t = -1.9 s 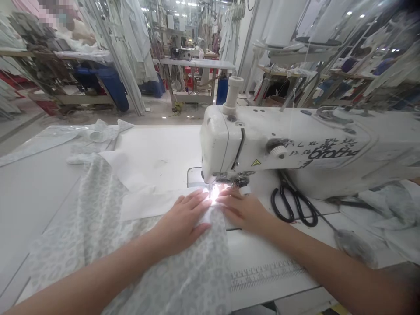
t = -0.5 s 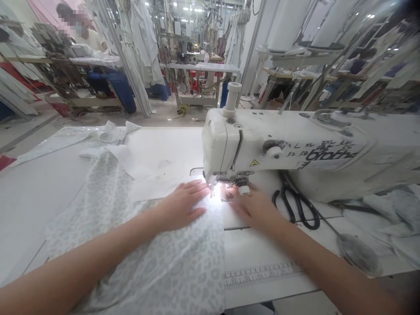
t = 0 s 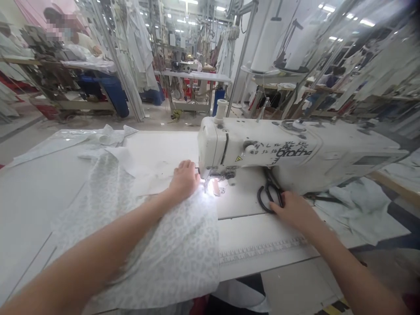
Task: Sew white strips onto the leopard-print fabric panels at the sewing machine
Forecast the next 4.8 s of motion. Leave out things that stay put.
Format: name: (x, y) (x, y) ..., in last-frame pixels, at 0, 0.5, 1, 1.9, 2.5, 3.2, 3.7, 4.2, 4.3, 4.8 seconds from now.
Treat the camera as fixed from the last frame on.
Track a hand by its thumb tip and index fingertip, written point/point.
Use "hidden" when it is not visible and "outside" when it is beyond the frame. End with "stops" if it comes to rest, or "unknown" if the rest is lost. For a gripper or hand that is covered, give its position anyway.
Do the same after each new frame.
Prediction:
black scissors: (271, 190) (263, 243) outside outside outside outside (274, 278) (281, 214) stops
leopard-print fabric panel: (144, 236) (104, 271) (85, 314) (98, 311) outside (104, 310) (127, 264) (121, 262) (117, 262) (115, 273)
left hand: (197, 174)/(198, 172) (203, 244)/(193, 244) (208, 310)/(205, 298) (201, 292)/(201, 285) (192, 283)/(191, 273) (205, 311)/(204, 313) (215, 215)/(214, 220) (202, 226)/(199, 225) (199, 224)/(199, 224) (189, 239)/(195, 234)

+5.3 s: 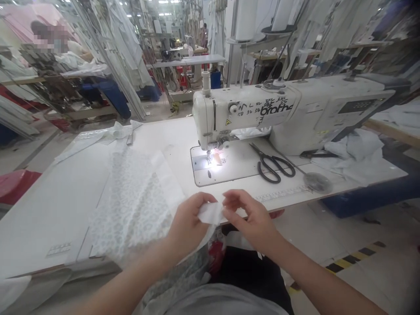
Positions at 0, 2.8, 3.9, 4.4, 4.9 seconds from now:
leopard-print fabric panel: (144, 219) (148, 213) hidden hidden (167, 212)
white fabric strip: (241, 242) (241, 242) (243, 239) (235, 238) (218, 235)
left hand: (210, 211)/(215, 205) (150, 151)/(138, 134) unknown
right hand: (226, 211)/(224, 204) (202, 266)/(202, 266) (241, 240)/(243, 235) unknown

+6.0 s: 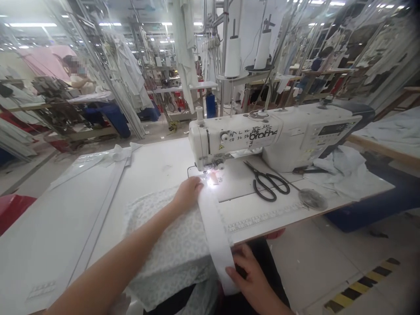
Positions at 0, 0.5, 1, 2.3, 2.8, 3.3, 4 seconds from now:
leopard-print fabric panel: (172, 245) (172, 245) (175, 230) (167, 227) (167, 228) (170, 221) (176, 220)
white fabric strip: (217, 236) (212, 237) (213, 233) (212, 224) (213, 225) (213, 224) (217, 221)
left hand: (203, 184)/(201, 188) (203, 192)/(203, 198) (204, 187)/(204, 192) (208, 195)/(209, 184) (207, 195)/(210, 185) (206, 193)/(209, 184) (207, 214)/(206, 197)

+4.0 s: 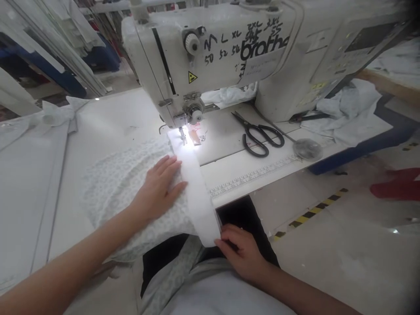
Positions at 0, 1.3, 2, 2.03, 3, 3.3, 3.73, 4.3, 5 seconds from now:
leopard-print fabric panel: (141, 197) (140, 210) (141, 188) (141, 186) (139, 179) (142, 182) (140, 182) (138, 182) (128, 197)
white fabric strip: (197, 188) (192, 206) (185, 179) (185, 178) (188, 176) (195, 189) (198, 192) (197, 192) (194, 206)
left hand: (184, 182)/(183, 163) (189, 203)/(187, 179) (175, 151)/(173, 138) (175, 150)/(172, 137) (179, 246)/(193, 226) (193, 259)/(210, 246) (204, 265)/(219, 256) (213, 267)/(223, 263) (186, 215)/(190, 198)
right hand: (219, 240)/(220, 251) (211, 264)/(208, 266) (189, 176)/(188, 186) (189, 173)/(188, 183) (207, 228)/(204, 216) (209, 250)/(209, 253) (223, 255)/(222, 263) (224, 255)/(223, 268) (222, 261)/(214, 269)

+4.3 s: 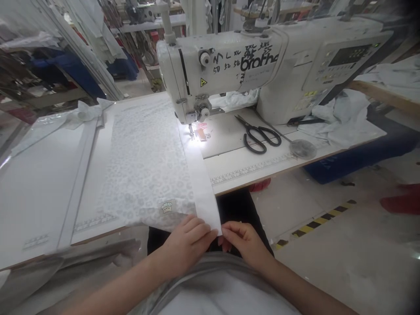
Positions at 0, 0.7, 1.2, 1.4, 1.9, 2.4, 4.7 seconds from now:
leopard-print fabric panel: (152, 166) (142, 175) (148, 159) (146, 151) (149, 148) (148, 140) (63, 164)
white fabric strip: (201, 177) (198, 186) (189, 162) (185, 142) (181, 134) (178, 128) (82, 192)
left hand: (210, 238)/(219, 236) (190, 194)/(194, 180) (187, 169)/(189, 155) (186, 166)/(194, 154) (185, 154)/(186, 139) (182, 154)/(194, 149) (82, 154)/(84, 151)
right hand: (220, 229)/(219, 242) (218, 228)/(211, 237) (204, 187)/(199, 195) (199, 174)/(198, 181) (194, 146)/(194, 155) (194, 147)/(191, 151) (143, 201)/(141, 177)

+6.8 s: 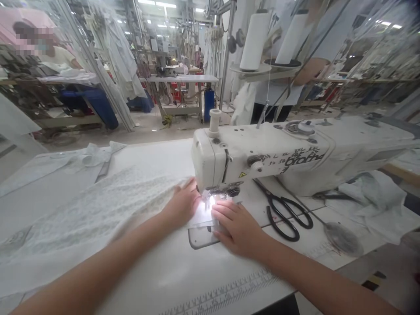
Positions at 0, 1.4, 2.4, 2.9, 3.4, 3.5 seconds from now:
black scissors: (284, 212) (284, 212) (284, 212) (278, 234) (271, 260) (269, 266)
leopard-print fabric panel: (105, 214) (119, 218) (100, 223) (110, 217) (55, 257) (24, 290)
white fabric strip: (105, 245) (112, 242) (76, 260) (64, 267) outside outside
right hand: (218, 230)/(211, 215) (221, 236)/(214, 218) (237, 222)/(230, 214) unknown

